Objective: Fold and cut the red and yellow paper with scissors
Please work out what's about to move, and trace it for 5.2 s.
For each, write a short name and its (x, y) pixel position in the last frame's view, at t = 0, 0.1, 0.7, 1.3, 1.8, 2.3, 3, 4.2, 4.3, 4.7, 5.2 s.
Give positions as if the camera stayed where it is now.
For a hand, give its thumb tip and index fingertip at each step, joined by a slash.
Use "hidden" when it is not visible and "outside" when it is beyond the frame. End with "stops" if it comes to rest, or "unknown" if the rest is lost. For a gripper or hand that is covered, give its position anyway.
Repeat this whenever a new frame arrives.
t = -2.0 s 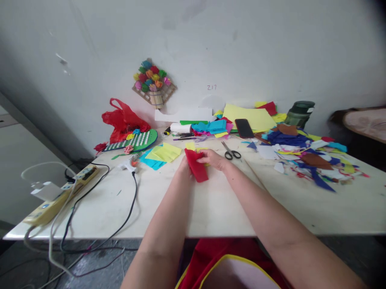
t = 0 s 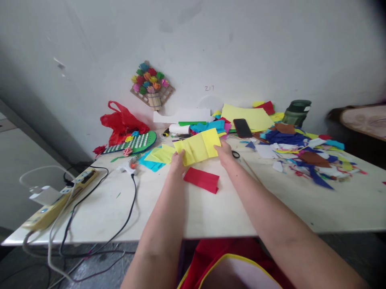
long creased yellow paper strip: (198, 147) (199, 147) (196, 149) (195, 148) (195, 148) (199, 145) (194, 146) (204, 145) (204, 145) (208, 145) (214, 141)
left hand: (200, 152)/(199, 150) (199, 153)/(199, 151) (204, 146)/(208, 147) (208, 151)/(207, 150) (206, 149)/(207, 149) (205, 150)/(205, 149) (205, 149)/(208, 145) (202, 151)/(204, 149) (202, 151)/(203, 149) stops
right hand: (229, 148)/(228, 144) (231, 149)/(233, 140) (222, 153)/(218, 146) (214, 154)/(213, 146) (220, 147)/(220, 154) (234, 145)/(234, 141) (218, 149)/(218, 146) (238, 146)/(239, 140) (240, 145)/(239, 140) (251, 141)/(248, 143) unknown

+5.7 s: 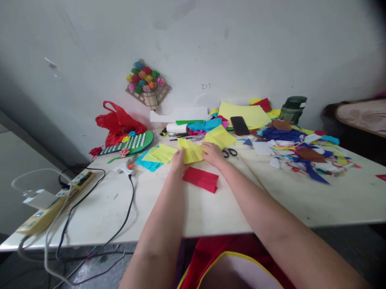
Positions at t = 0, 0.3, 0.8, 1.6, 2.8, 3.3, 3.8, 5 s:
red paper piece: (201, 179) (201, 179) (201, 179) (201, 179) (202, 179) (200, 157) (202, 156) (195, 153)
left hand: (200, 149)/(201, 151) (198, 150)/(200, 149) (197, 149)/(200, 147) (202, 146)/(206, 147) (199, 150)/(199, 150) (204, 151)/(205, 150) (203, 152)/(206, 150) (206, 160)/(210, 151)
right hand: (218, 153)/(215, 148) (227, 145)/(226, 145) (221, 144)/(219, 145) (214, 150)/(214, 152) (213, 175)/(215, 173) (219, 151)/(222, 150) (221, 151)/(221, 148) (216, 151)/(210, 149)

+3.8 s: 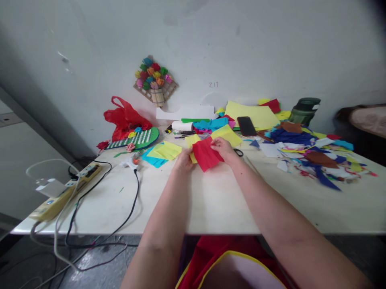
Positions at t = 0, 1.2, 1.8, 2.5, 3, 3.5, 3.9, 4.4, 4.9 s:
red paper piece: (207, 154) (201, 150) (200, 150) (198, 151) (198, 151) (194, 155) (191, 155) (193, 155) (195, 156)
long creased yellow paper strip: (214, 136) (216, 137) (216, 138) (216, 138) (215, 138) (213, 143) (214, 144) stops
left hand: (209, 150)/(211, 148) (211, 158)/(215, 150) (211, 157)/(217, 149) (210, 149)/(214, 148) (207, 151)/(210, 150) (202, 153)/(201, 151) (201, 155)/(200, 152) (201, 155)/(201, 153) (203, 155)/(203, 155)
right hand: (226, 149)/(227, 147) (221, 150)/(215, 147) (212, 159)/(217, 145) (211, 162)/(215, 147) (215, 151)/(218, 145) (224, 152)/(225, 151) (214, 160)/(214, 152) (217, 155)/(221, 152) (224, 152)/(230, 149)

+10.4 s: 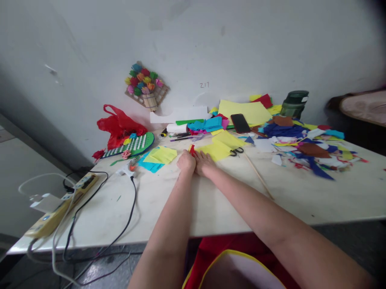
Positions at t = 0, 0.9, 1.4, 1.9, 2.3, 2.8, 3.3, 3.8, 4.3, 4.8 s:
long creased yellow paper strip: (217, 147) (217, 147) (216, 147) (215, 146) (214, 146) (213, 145) (209, 149) (210, 150) (209, 150) (206, 147)
right hand: (209, 165)/(208, 155) (207, 164)/(209, 156) (207, 163)/(210, 154) (205, 163)/(208, 152) (211, 155)/(210, 148) (214, 156)/(212, 150) (241, 144)/(241, 143) (246, 150)/(247, 148) (247, 144)/(245, 144) (243, 148)/(246, 144)

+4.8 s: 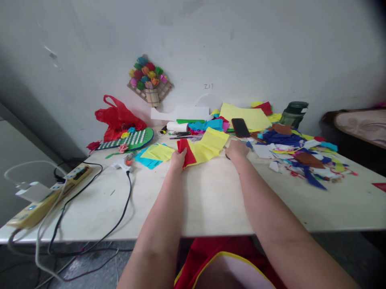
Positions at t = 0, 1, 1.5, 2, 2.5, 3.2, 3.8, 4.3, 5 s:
red paper piece: (187, 153) (183, 152) (182, 151) stops
black-handled scissors: (228, 153) (225, 139) (205, 151) (210, 156) (211, 160) (203, 159) (201, 158) stops
left hand: (201, 150)/(201, 153) (197, 149)/(197, 151) (196, 149)/(196, 150) (194, 149)/(194, 151) (193, 148)/(193, 150) stops
right hand: (242, 151)/(245, 147) (238, 145)/(241, 139) (217, 154)/(219, 156) (223, 159)/(224, 163) (223, 163)/(225, 168) (214, 160)/(218, 166) (212, 158)/(214, 164) stops

